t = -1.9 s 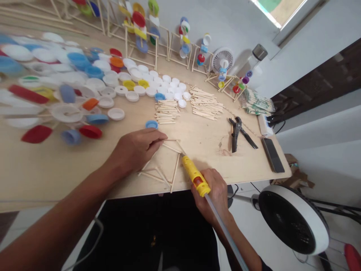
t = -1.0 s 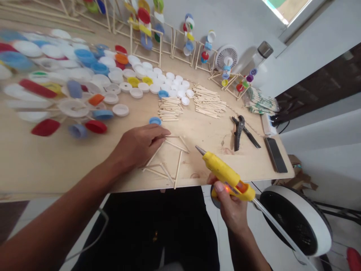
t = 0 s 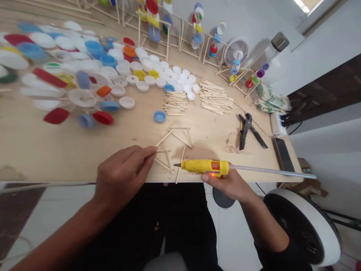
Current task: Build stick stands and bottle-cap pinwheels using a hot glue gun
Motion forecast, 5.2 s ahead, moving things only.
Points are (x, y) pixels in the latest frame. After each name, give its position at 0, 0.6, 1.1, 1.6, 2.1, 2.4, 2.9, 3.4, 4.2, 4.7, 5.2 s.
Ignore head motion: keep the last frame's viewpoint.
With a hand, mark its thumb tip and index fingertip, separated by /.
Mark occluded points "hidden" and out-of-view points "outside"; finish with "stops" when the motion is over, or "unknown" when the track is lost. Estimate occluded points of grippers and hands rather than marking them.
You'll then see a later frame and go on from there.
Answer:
yellow hot glue gun: (205, 167) (202, 167) (201, 165) (202, 165) (203, 163) (211, 167) (285, 143) (252, 131) (254, 134) stops
right hand: (200, 176)/(194, 173) (196, 178)/(190, 170) (196, 177)/(191, 169) (194, 175)/(191, 170) (195, 174)/(193, 170) (204, 179)/(206, 180) (271, 148)/(272, 143) (256, 138)/(253, 135) (190, 170)/(191, 176) (185, 167)/(184, 172) (184, 173)/(184, 177)

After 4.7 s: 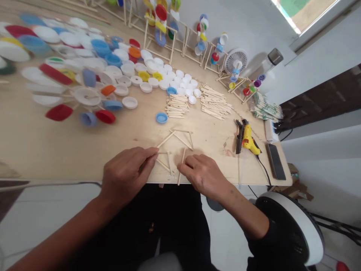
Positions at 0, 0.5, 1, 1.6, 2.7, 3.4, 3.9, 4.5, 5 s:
single wooden stick: (182, 166) (184, 169) (186, 169) (185, 169) hidden (192, 171) (188, 166) (188, 163) (185, 161)
left hand: (153, 156)/(157, 154) (152, 157)/(158, 154) (153, 157)/(159, 153) (161, 142)/(159, 145) (166, 143)/(160, 146) (156, 163)/(154, 164) (157, 180)/(160, 180) (158, 177)/(164, 173) (158, 177)/(164, 174)
right hand: (184, 169)/(183, 173) (183, 174)/(183, 178) (185, 177)/(186, 179) (184, 170)/(191, 173) (257, 182)/(258, 189) (188, 170)/(195, 177) (182, 165)/(190, 169) (185, 162)/(188, 166) (184, 158)/(187, 163)

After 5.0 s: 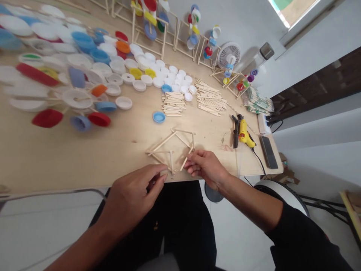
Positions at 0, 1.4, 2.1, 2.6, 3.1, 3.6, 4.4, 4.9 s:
left hand: (163, 176)/(168, 173) (166, 173)/(168, 176) (166, 173)/(169, 176) (166, 173)/(169, 175) (167, 173)/(168, 176) (167, 173)/(169, 176) (167, 179)/(170, 178) (150, 171)/(155, 168)
right hand: (185, 156)/(189, 160) (179, 158)/(183, 161) (181, 159)/(188, 164) (201, 147)/(197, 145) (195, 148)/(189, 147) (196, 149)/(190, 150) (198, 151)/(193, 149) (204, 162)/(197, 158)

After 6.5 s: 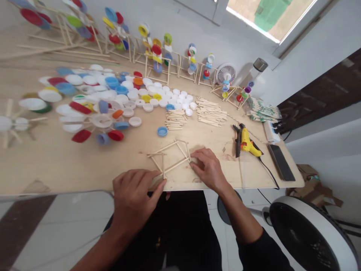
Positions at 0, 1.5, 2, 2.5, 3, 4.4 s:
left hand: (160, 179)/(160, 176) (160, 177)/(161, 179) (161, 177)/(160, 179) (161, 178)/(160, 179) (162, 173)/(161, 171) (155, 171)/(156, 172)
right hand: (192, 163)/(189, 157) (192, 161)/(188, 159) (192, 161)/(187, 159) (191, 161)/(187, 160) (191, 160)/(188, 155) (187, 163)/(185, 165)

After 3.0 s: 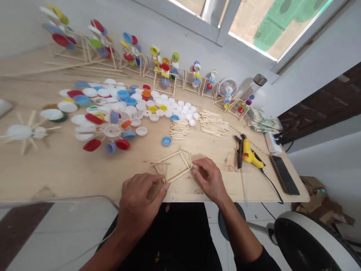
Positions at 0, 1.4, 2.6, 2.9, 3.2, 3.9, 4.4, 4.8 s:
wooden stick stand frame: (174, 166) (171, 169) (210, 147) (208, 146) stops
single wooden stick: (179, 175) (174, 180) (210, 155) (207, 154) stops
left hand: (166, 184)/(164, 181) (159, 181)/(160, 182) (201, 147)/(200, 150) (198, 147)/(198, 148) (194, 151)/(194, 146) (188, 159)/(190, 154) stops
right hand: (194, 170)/(191, 165) (190, 174)/(188, 176) (221, 156)/(218, 158) (218, 154)/(215, 155) (221, 158)/(218, 156) (217, 167)/(219, 156) (214, 166)/(215, 156) (214, 166)/(216, 157)

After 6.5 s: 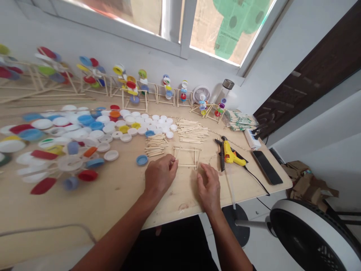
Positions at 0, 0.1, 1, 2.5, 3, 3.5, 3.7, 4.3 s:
right hand: (200, 175)/(199, 165) (200, 175)/(199, 165) (200, 175)/(199, 165) (186, 148)/(188, 138) (185, 142)/(187, 133) (184, 144)/(186, 135) stops

